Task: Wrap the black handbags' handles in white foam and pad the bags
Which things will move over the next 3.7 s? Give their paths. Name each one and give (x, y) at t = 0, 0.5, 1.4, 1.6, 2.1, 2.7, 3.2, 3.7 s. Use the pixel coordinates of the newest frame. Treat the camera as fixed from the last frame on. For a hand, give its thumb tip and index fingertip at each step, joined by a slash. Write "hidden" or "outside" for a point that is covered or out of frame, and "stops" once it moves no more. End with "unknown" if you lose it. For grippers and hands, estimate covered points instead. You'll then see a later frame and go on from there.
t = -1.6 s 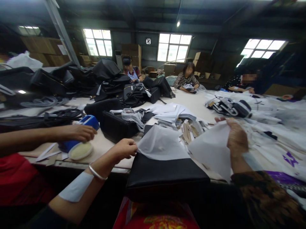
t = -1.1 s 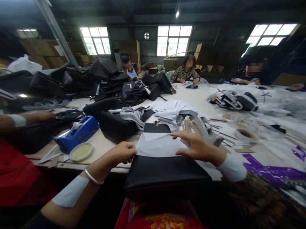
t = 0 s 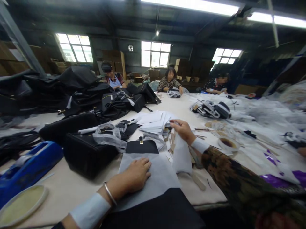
thin white foam sheet: (148, 178) (148, 178) (148, 178) (148, 178) (148, 178) (148, 178) (143, 178) (142, 175)
thin white foam sheet: (182, 155) (175, 131) (173, 130) (174, 130) (164, 125) hidden hidden hidden
left hand: (150, 175)/(152, 165) (148, 173)/(151, 163) (149, 173)/(151, 163) (149, 173)/(151, 163) (149, 175)/(152, 164) (150, 177)/(146, 164) (128, 164)/(124, 159) (122, 161)/(120, 157)
right hand: (172, 125)/(170, 122) (176, 114)/(178, 113) (177, 133)/(177, 130) (180, 128)/(182, 126) (170, 132)/(170, 130) (153, 179)/(149, 165) (153, 185)/(148, 167) (147, 190)/(141, 170)

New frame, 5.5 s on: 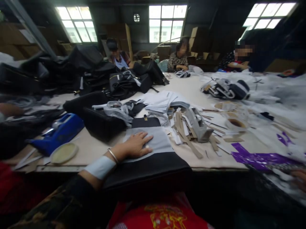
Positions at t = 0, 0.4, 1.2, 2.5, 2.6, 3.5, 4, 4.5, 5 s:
black handbag with gold clasp: (147, 160) (147, 160) (147, 160) (150, 160) (148, 159) (135, 166) (131, 170) (132, 170) (127, 172)
thin white foam sheet: (149, 143) (149, 143) (149, 143) (149, 143) (149, 143) (141, 154) (131, 156) (130, 157) (133, 156)
rolled white foam strip: hidden (216, 125) (128, 131) (140, 131) (140, 131) hidden hidden hidden hidden
left hand: (151, 150)/(152, 136) (152, 152)/(152, 137) (151, 151)/(146, 138) (150, 151)/(148, 138) (150, 151)/(148, 138) (134, 150)/(133, 145) (129, 159)/(133, 157) stops

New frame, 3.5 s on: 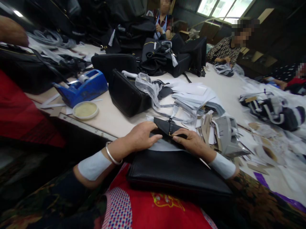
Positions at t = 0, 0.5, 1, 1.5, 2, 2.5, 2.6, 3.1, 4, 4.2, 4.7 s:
black handbag with gold clasp: (175, 163) (170, 166) (167, 164) (166, 167) (163, 168) (163, 166) (163, 165) (163, 172) (162, 172) (160, 171) (163, 178)
thin white foam sheet: (165, 144) (156, 142) stops
left hand: (161, 138)/(159, 131) (156, 146)/(155, 144) (154, 147)/(156, 144) (154, 145)/(156, 144) (154, 144)/(155, 144) (153, 144)/(155, 143) (153, 144)/(155, 143) (153, 144)/(154, 144) stops
right hand: (174, 138)/(172, 138) (172, 142)/(174, 142) (169, 148)/(168, 149) (173, 144)/(169, 142) (173, 141)/(171, 141) (170, 143)/(167, 144) (168, 145)/(165, 146) (175, 142)/(170, 141) (173, 143)/(169, 142) (166, 147)/(164, 149) (166, 146)/(166, 149)

